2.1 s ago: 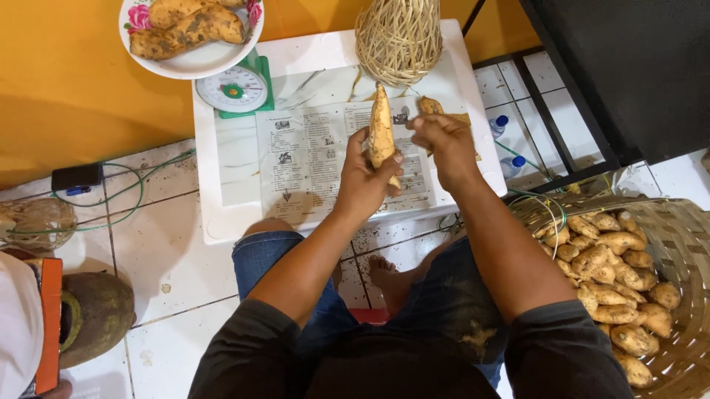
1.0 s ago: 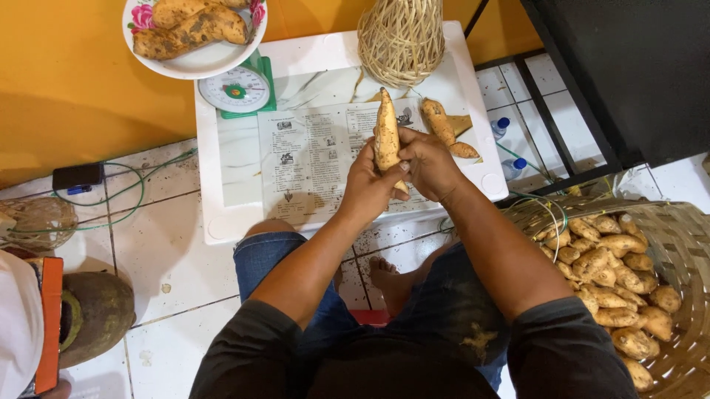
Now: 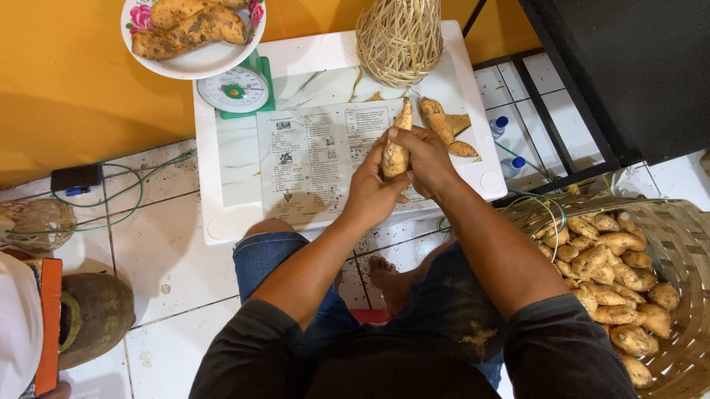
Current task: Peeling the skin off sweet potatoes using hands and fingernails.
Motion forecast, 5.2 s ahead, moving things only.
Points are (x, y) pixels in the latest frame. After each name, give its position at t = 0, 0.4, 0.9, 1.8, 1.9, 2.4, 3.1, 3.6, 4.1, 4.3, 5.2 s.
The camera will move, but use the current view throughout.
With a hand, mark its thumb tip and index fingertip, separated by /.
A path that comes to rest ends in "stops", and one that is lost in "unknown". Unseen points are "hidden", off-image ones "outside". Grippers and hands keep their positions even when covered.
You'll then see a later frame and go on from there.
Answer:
long tapered sweet potato: (397, 147) (389, 143) (395, 146) (397, 142) (396, 144) (389, 136) (360, 113) (361, 108) (366, 102) (366, 98) (348, 94)
left hand: (412, 173)/(395, 142) (404, 166)/(388, 142) (411, 169)/(395, 141) (409, 169)/(397, 143) (410, 170)/(397, 144) (406, 161)/(391, 138) (377, 139)/(364, 118) (376, 139)/(369, 112) (381, 133)/(374, 106) (378, 126)/(371, 100) (365, 118)/(354, 95)
right hand: (392, 137)/(385, 138) (398, 159)/(379, 124) (401, 140)/(391, 126) (404, 155)/(384, 120) (402, 155)/(387, 122) (403, 146)/(378, 110) (369, 117)/(348, 90) (362, 108)/(350, 84) (371, 108)/(352, 82) (373, 68)/(349, 78) (357, 84)/(336, 84)

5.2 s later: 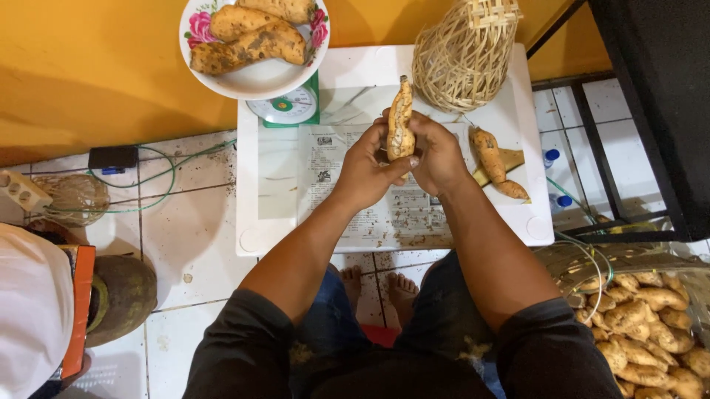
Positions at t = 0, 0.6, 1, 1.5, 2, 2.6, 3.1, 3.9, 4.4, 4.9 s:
left hand: (416, 158)/(405, 130) (413, 160)/(397, 134) (408, 158)/(389, 135) (409, 157)/(389, 138) (409, 161)/(390, 140) (411, 168)/(389, 147) (412, 169)/(392, 148) (407, 161)/(389, 140) (414, 167)/(394, 145) (408, 169)/(389, 149)
right hand: (411, 120)/(387, 115) (406, 134)/(382, 112) (400, 140)/(381, 112) (400, 148)/(382, 118) (406, 150)/(382, 108) (406, 135)/(383, 111) (397, 125)/(386, 116) (406, 129)/(380, 109) (399, 123)/(383, 112) (399, 129)/(385, 115)

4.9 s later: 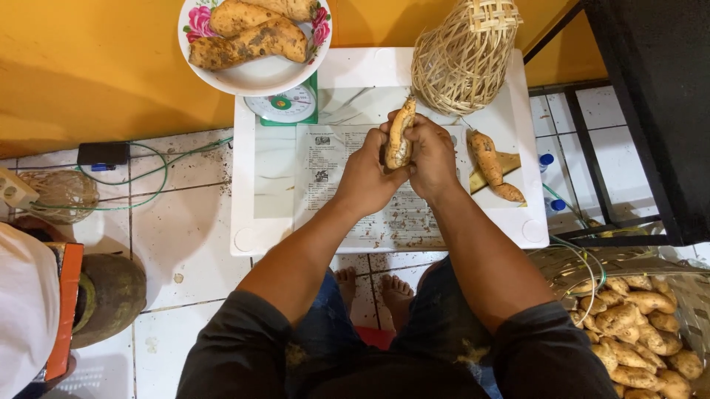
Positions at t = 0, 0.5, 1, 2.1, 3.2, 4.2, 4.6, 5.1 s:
long tapered sweet potato: (398, 142) (400, 141) (402, 145) (406, 151) (408, 158) (403, 153) (405, 159) (405, 159)
left hand: (412, 171)/(393, 150) (413, 170)/(395, 148) (413, 175)/(396, 152) (418, 177)/(401, 152) (412, 186)/(402, 165) (409, 184)/(393, 161) (417, 192)/(395, 162) (416, 192)/(394, 163)
right hand: (404, 131)/(390, 116) (428, 132)/(427, 118) (413, 138)/(398, 107) (420, 119)/(396, 118) (422, 135)/(405, 126) (436, 116)/(406, 109) (419, 129)/(408, 123) (416, 131)/(405, 120)

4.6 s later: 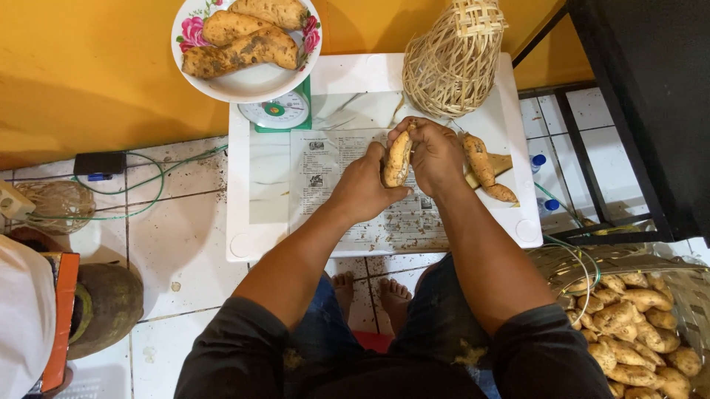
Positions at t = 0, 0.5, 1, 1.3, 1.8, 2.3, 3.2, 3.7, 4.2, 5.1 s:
long tapered sweet potato: (397, 162) (397, 162) (396, 159) (398, 164) (396, 164) (397, 169) (394, 166) (395, 165) (396, 165) (418, 177)
left hand: (409, 194)/(387, 165) (408, 194)/(386, 166) (397, 189)/(390, 168) (401, 192)/(398, 169) (396, 190)/(401, 167) (395, 191)/(407, 167) (392, 188)/(396, 171) (389, 186)/(397, 169) (388, 186)/(404, 163) (410, 210)/(409, 174)
right hand: (410, 132)/(400, 126) (408, 134)/(396, 124) (420, 132)/(400, 117) (414, 137)/(401, 125) (415, 132)/(394, 119) (424, 111)/(404, 119) (415, 125)/(400, 128) (417, 138)/(401, 129) (415, 134)/(399, 123) (436, 108)/(428, 158)

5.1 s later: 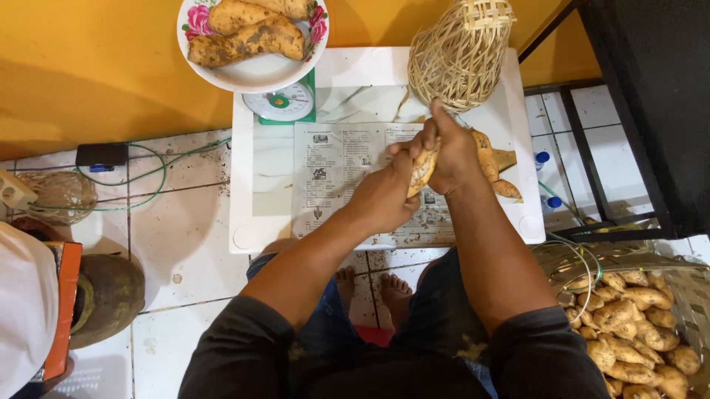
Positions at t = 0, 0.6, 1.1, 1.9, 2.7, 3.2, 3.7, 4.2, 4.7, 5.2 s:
long tapered sweet potato: (422, 168) (417, 157) (411, 180) (383, 127) (371, 138) (371, 139) (370, 137) (374, 138) stops
left hand: (413, 202)/(412, 166) (403, 183)/(401, 160) (406, 213)/(406, 192) (362, 117)/(343, 91) (366, 115)/(349, 102) (369, 116)/(348, 102) (366, 116)/(346, 101) (373, 119)/(353, 96) stops
right hand: (440, 99)/(432, 149) (440, 105)/(426, 107) (528, 90)/(498, 127) (416, 124)/(404, 120) (379, 151)/(374, 146) (381, 155)/(376, 148) (380, 155)/(374, 148) (381, 142)/(380, 149) (381, 151)/(382, 151) (380, 152)/(383, 151)

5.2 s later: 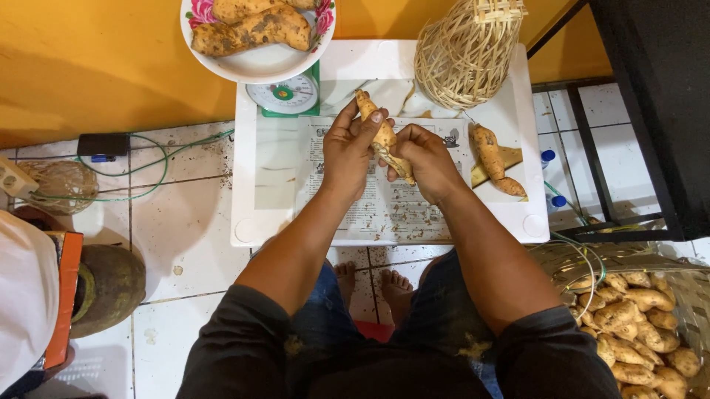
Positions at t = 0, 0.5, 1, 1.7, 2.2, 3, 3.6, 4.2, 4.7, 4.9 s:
right hand: (388, 147)/(391, 147) (395, 151)/(392, 145) (396, 149)/(395, 143) (397, 147)/(393, 142) (393, 142)/(396, 143) (413, 117)/(405, 136) (396, 155)/(388, 133) (403, 140)/(393, 137) (397, 140)/(393, 135) (402, 144)/(393, 135)

